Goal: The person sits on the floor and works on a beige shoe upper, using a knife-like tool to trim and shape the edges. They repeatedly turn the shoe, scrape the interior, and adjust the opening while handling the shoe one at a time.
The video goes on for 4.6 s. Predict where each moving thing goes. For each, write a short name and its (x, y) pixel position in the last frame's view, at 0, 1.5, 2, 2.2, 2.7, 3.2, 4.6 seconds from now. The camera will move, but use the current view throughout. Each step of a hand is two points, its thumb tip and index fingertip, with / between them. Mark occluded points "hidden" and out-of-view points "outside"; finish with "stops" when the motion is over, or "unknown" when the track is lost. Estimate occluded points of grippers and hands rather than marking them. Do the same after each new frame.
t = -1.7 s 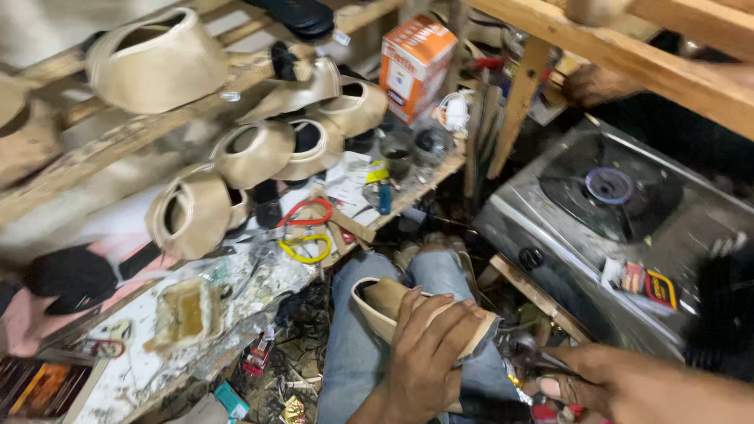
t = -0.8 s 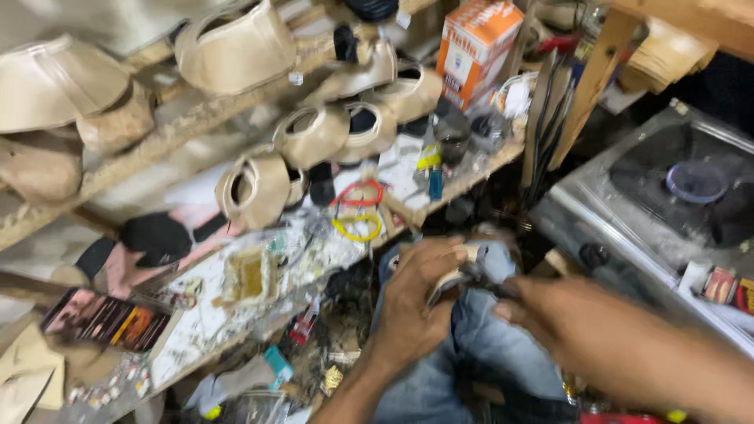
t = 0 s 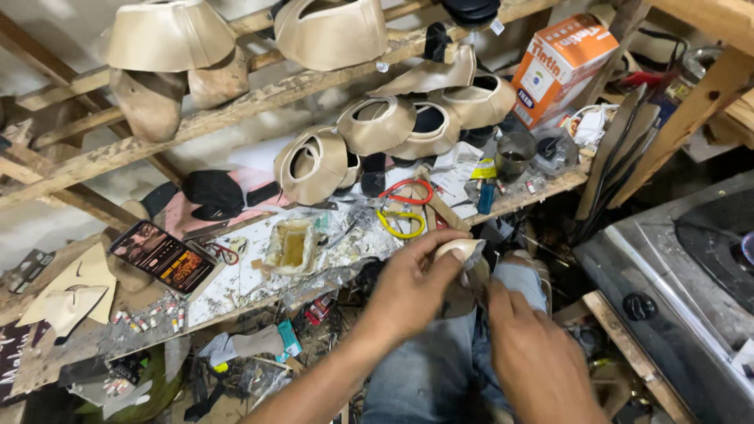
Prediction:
beige shoe upper on a last: (457, 273) (490, 276) (458, 266) (426, 253) (447, 308) (451, 331) (452, 299)
cobbler's hammer with black-wrapped handle: hidden (571, 307) (499, 314) (451, 389) (440, 421) stops
left hand: (461, 254)/(468, 239) (494, 270)/(500, 223) (455, 268)/(453, 219) (422, 236)/(397, 193) (390, 268)/(388, 240) (369, 270)/(383, 225) (411, 268)/(427, 263)
right hand: (504, 328)/(500, 292) (533, 298)/(536, 288) (483, 330)/(483, 317) (461, 377)/(469, 347) (500, 369)/(510, 318) (558, 370)/(498, 334) (506, 329)/(510, 290)

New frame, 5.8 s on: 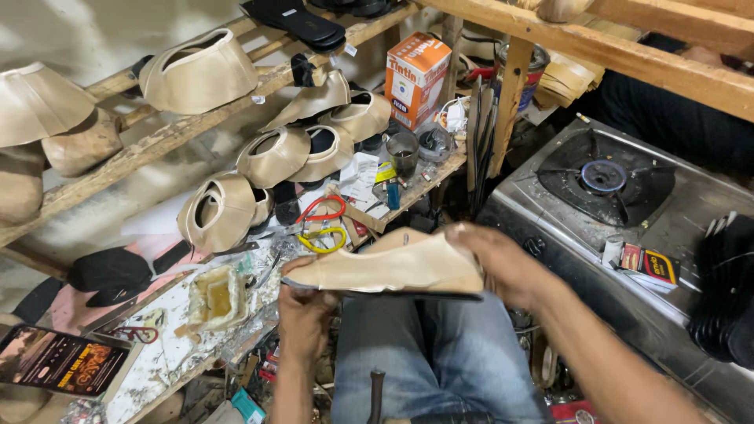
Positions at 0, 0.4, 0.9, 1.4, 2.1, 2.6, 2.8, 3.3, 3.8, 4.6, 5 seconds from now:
beige shoe upper on a last: (386, 269) (386, 216) (395, 224) (400, 219) (387, 247) (378, 266) (388, 319) (419, 357) (438, 329) (389, 304) (381, 304)
left hand: (339, 296)/(315, 258) (341, 238)/(327, 212) (356, 235)/(342, 220) (366, 229)/(347, 214) (337, 233)/(347, 213) (333, 247)/(339, 225) (361, 282)/(359, 257) (376, 338)/(390, 332) (398, 331)/(402, 323) (393, 315)/(381, 273) (385, 297)/(360, 269)
right hand: (451, 235)/(437, 241) (423, 156)/(414, 163) (441, 182)/(426, 201) (440, 171)/(426, 180) (429, 302)/(443, 242) (438, 351)/(427, 280) (450, 354)/(426, 292) (452, 318)/(431, 321) (469, 281)/(461, 273) (424, 359)/(401, 348) outside

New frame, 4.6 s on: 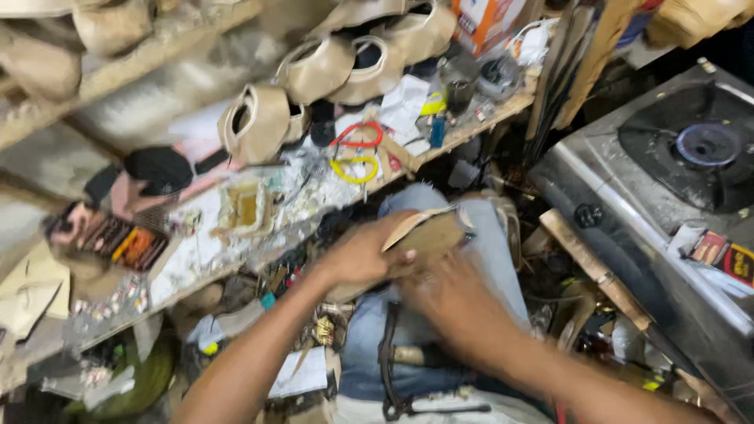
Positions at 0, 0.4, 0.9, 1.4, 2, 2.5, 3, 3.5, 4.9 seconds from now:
beige shoe upper on a last: (412, 245) (405, 244) (408, 229) (403, 234) (403, 246) (395, 241) (428, 207) (426, 206) (424, 215)
dark metal pincers: hidden hidden (440, 246) (413, 222) (437, 220) (411, 245) (438, 243) (412, 239) (435, 240)
left hand: (414, 257)/(409, 213) (409, 237)/(390, 205) (417, 237)/(394, 205) (411, 237)/(390, 203) (407, 232)/(401, 208) (365, 273)/(356, 241) (411, 257)/(402, 223) (398, 234)/(388, 215) (405, 217)/(401, 200)
right hand: (436, 306)/(416, 291) (420, 401)/(419, 389) (442, 257)/(451, 242) (425, 236)/(432, 226) (434, 239)/(435, 225) (426, 259)/(426, 248) (446, 264)/(454, 261) (434, 258)/(428, 238) (450, 257)/(449, 246)

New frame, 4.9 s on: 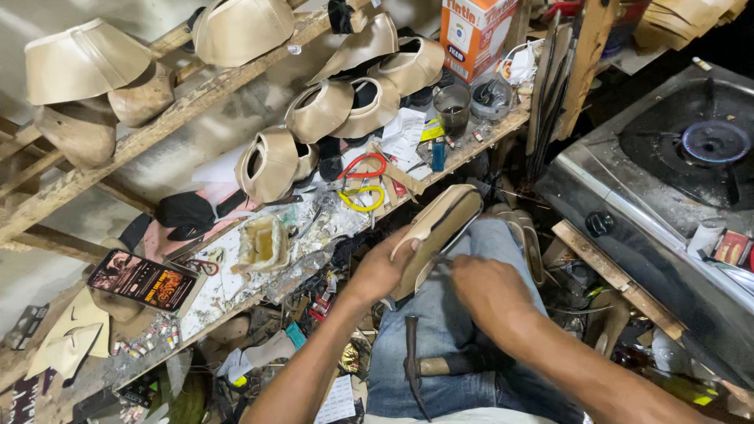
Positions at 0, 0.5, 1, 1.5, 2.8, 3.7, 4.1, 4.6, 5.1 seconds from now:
beige shoe upper on a last: (434, 239) (435, 237) (459, 270) (452, 261) (434, 264) (434, 259) (451, 266) (469, 273) (483, 276)
dark metal pincers: (445, 264) (427, 274) (463, 353) stops
left hand: (415, 243)/(410, 226) (416, 267)/(407, 222) (428, 320)/(426, 254) (426, 294)/(427, 242) (412, 235)/(415, 216) (447, 225)/(429, 174) (484, 252)/(470, 177) (504, 273)/(496, 203) (517, 277)/(516, 208)
right hand: (463, 279)/(461, 268) (439, 285)/(446, 279) (491, 299)/(491, 219) (479, 282)/(467, 242) (455, 233)/(458, 209) (450, 215)/(448, 186) (466, 211)/(470, 196) (494, 216)/(488, 202) (529, 242)/(510, 229)

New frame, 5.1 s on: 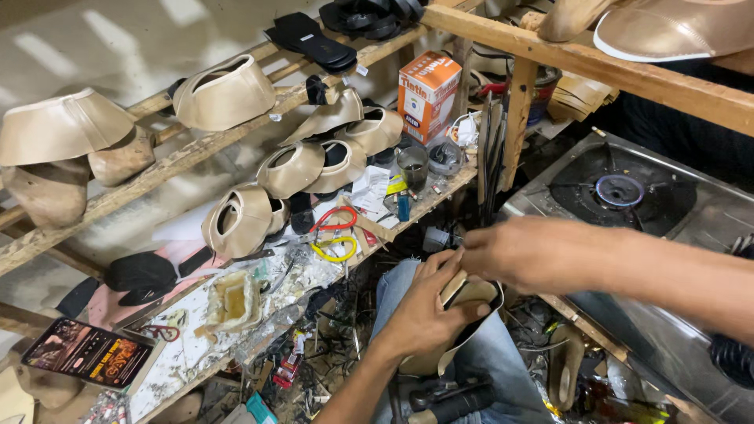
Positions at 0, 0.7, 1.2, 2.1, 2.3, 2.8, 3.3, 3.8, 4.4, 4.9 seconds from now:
beige shoe upper on a last: (454, 316) (445, 315) (440, 291) (446, 293) (453, 310) (431, 302) (437, 309) (433, 309) (432, 300) (424, 305)
left hand: (482, 314)/(474, 253) (473, 305)/(455, 255) (462, 309)/(421, 232) (454, 304)/(474, 274) (463, 325)/(493, 301) (444, 315)/(471, 286) (457, 316)/(485, 296) (453, 315)/(482, 296) (431, 316)/(440, 276) (434, 277)/(408, 228)
right hand: (489, 281)/(472, 271) (457, 267)/(455, 256) (448, 303)/(421, 251) (501, 320)/(490, 300) (510, 341)/(502, 328) (531, 334)/(526, 327) (502, 322)/(498, 323) (507, 315)/(497, 312) (488, 316)/(485, 312) (417, 241)/(405, 216)

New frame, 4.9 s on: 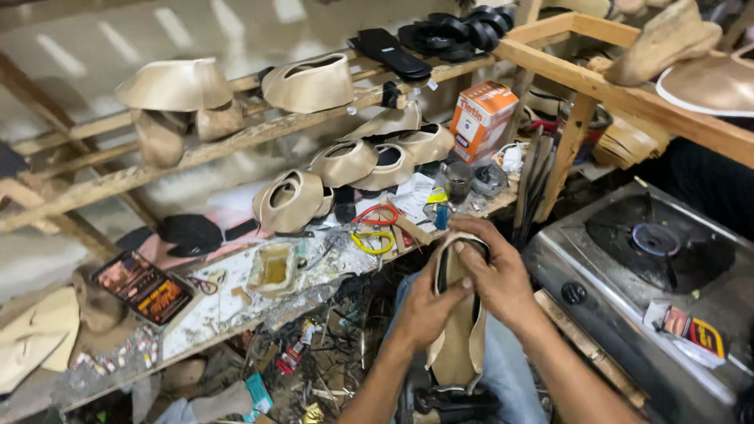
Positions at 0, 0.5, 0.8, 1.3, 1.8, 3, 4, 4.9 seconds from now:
beige shoe upper on a last: (457, 309) (448, 269) (431, 274) (480, 330) (486, 312) (713, 280) (485, 302) (511, 323)
left hand: (472, 283)/(452, 236) (466, 262)/(443, 214) (435, 247)/(429, 218) (407, 272)/(431, 263) (456, 263)/(453, 256) (453, 271)/(478, 281) (480, 258)/(470, 240) (512, 284)/(520, 274)
right hand: (461, 247)/(453, 223) (462, 232)/(453, 206) (437, 235)/(429, 208) (500, 343)/(500, 337) (484, 331)/(483, 319) (744, 288)/(739, 274) (528, 358)/(524, 347) (529, 277)/(545, 261)

